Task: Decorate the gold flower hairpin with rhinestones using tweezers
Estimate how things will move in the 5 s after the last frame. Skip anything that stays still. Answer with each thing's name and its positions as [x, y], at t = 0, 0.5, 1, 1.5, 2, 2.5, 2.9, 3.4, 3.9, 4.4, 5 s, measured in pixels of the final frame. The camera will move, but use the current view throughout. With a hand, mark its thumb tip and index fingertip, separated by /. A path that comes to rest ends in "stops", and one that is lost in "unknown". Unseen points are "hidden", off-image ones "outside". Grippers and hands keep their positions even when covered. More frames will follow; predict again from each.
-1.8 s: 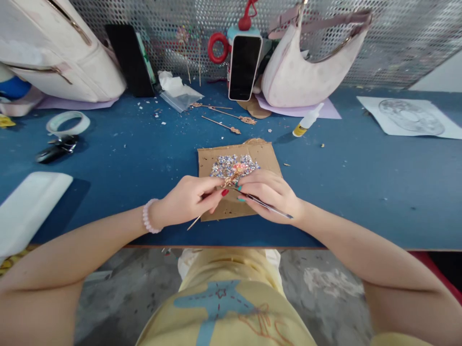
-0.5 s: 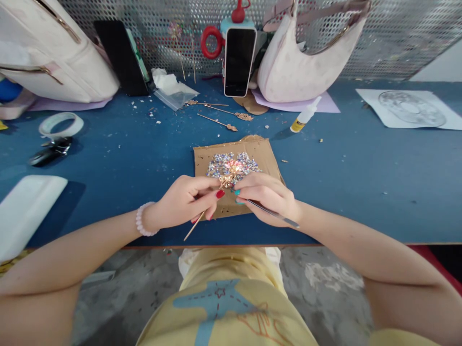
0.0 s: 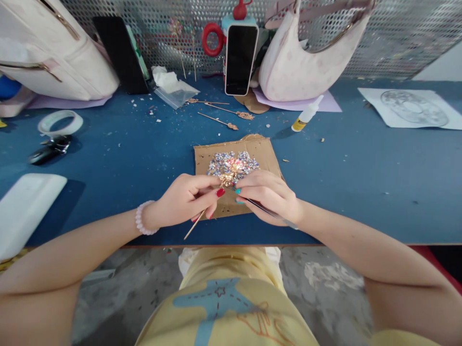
metal tweezers: [266, 209] [265, 210] [266, 211] [269, 211] [267, 210] [265, 206] [267, 206] [262, 209] [264, 203] [261, 206] [265, 199]
left hand: [222, 193]/[217, 204] [222, 193]/[212, 206] [222, 193]/[212, 208] [222, 193]/[212, 207] [221, 192]/[212, 207] [219, 191]/[211, 208] [220, 191]/[213, 206] [221, 188]/[224, 193] [223, 189]/[222, 194] [222, 186]/[219, 195] [222, 188]/[230, 189]
right hand: [238, 199]/[238, 199] [238, 197]/[237, 199] [240, 197]/[237, 200] [240, 199]/[238, 200] [238, 199]/[238, 199] [240, 200]/[237, 200] [239, 201]/[237, 201] [238, 194]/[238, 195] [238, 191]/[238, 190] [237, 195]/[236, 195] [242, 188]/[241, 188]

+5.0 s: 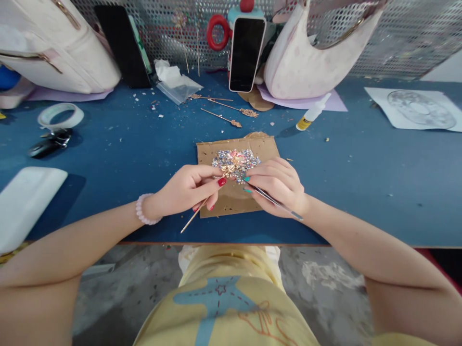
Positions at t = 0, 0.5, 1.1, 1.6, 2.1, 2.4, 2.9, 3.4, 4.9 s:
gold hairpin with pink flower: [227, 171] [230, 179] [229, 178] [229, 179] [227, 174] [227, 171] [228, 170] [227, 170] [227, 186]
metal tweezers: [269, 198] [266, 205] [269, 209] [267, 205] [267, 206] [269, 208] [269, 207] [270, 191] [268, 150]
left hand: [225, 186]/[233, 187] [223, 190]/[217, 202] [222, 188]/[217, 201] [222, 188]/[214, 203] [222, 185]/[223, 190] [222, 186]/[224, 172] [221, 185]/[223, 168] [221, 186]/[227, 168] [222, 192]/[224, 191]
right hand: [246, 187]/[245, 187] [240, 196]/[239, 195] [239, 200]/[239, 200] [242, 196]/[241, 196] [242, 197]/[241, 199] [242, 198]/[242, 200] [241, 199]/[241, 199] [246, 188]/[244, 189] [249, 161]/[251, 159]

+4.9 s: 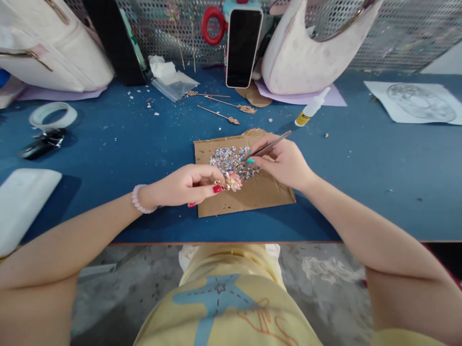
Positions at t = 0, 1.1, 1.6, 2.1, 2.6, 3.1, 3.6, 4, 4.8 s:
gold hairpin with pink flower: [225, 185] [227, 201] stops
metal tweezers: [266, 147] [254, 170] [254, 169] [253, 169] [253, 166] [254, 164] stops
left hand: [221, 191]/[223, 189] [222, 201]/[225, 205] stops
right hand: [247, 158]/[249, 156] [247, 175]/[245, 180] [247, 173]/[245, 179] [246, 175]/[245, 180] [243, 170]/[240, 173] [246, 170]/[244, 174] [246, 170]/[244, 173] [247, 169]/[245, 171] [249, 172]/[246, 172]

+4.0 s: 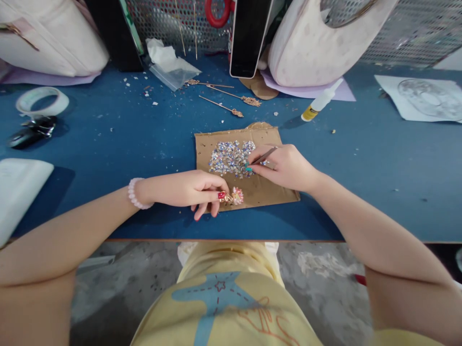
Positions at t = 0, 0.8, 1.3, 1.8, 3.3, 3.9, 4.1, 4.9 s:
metal tweezers: [260, 159] [260, 160] [259, 161] [260, 161] [260, 160] [257, 170] stops
right hand: [250, 165]/[248, 167] [252, 168]/[249, 168] [252, 168]/[249, 169] [252, 168]/[249, 169] [250, 168]/[248, 171] [248, 178]/[247, 181] stops

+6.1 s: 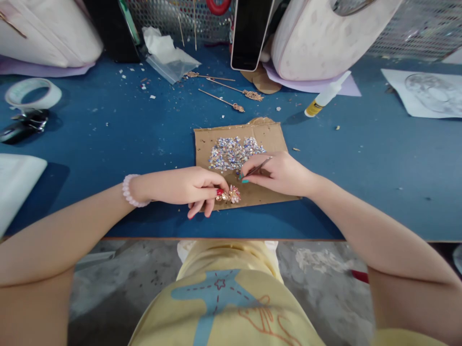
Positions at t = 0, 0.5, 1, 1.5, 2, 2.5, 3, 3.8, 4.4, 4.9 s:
metal tweezers: [255, 170] [255, 165] [255, 163] [257, 164] [255, 165] [258, 159] [259, 160] [258, 163] [257, 162] [256, 169]
right hand: [245, 176]/[244, 181] [245, 170]/[243, 174] [247, 169]/[244, 173] [245, 172]/[243, 174] [244, 171]/[243, 175] [249, 168]/[246, 170] [252, 169]/[248, 171] [251, 171]/[249, 174] [248, 170]/[246, 174] [247, 170]/[248, 178]

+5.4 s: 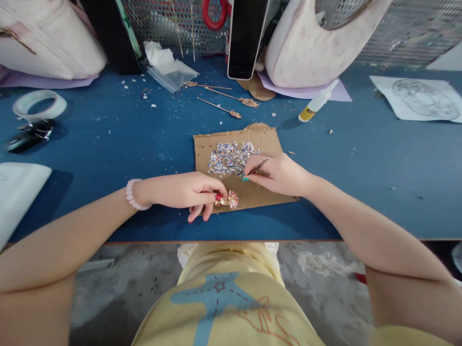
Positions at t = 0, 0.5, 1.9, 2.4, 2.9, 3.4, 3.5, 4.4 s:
gold hairpin with pink flower: [223, 201] [224, 201] [198, 205] [198, 207] [202, 201] [206, 203] [208, 201] [215, 201]
metal tweezers: [256, 169] [255, 169] [237, 195] [235, 196] [251, 180] stops
left hand: [216, 203]/[224, 206] [218, 201]/[223, 206] [195, 203]/[198, 215] [194, 206]/[199, 217] [200, 201]/[201, 208] [206, 202]/[211, 211] [207, 201]/[213, 209] [213, 201]/[217, 205]
right hand: [247, 174]/[246, 179] [248, 174]/[248, 178] [225, 198]/[224, 203] [223, 197]/[224, 203] [239, 186]/[240, 192] stops

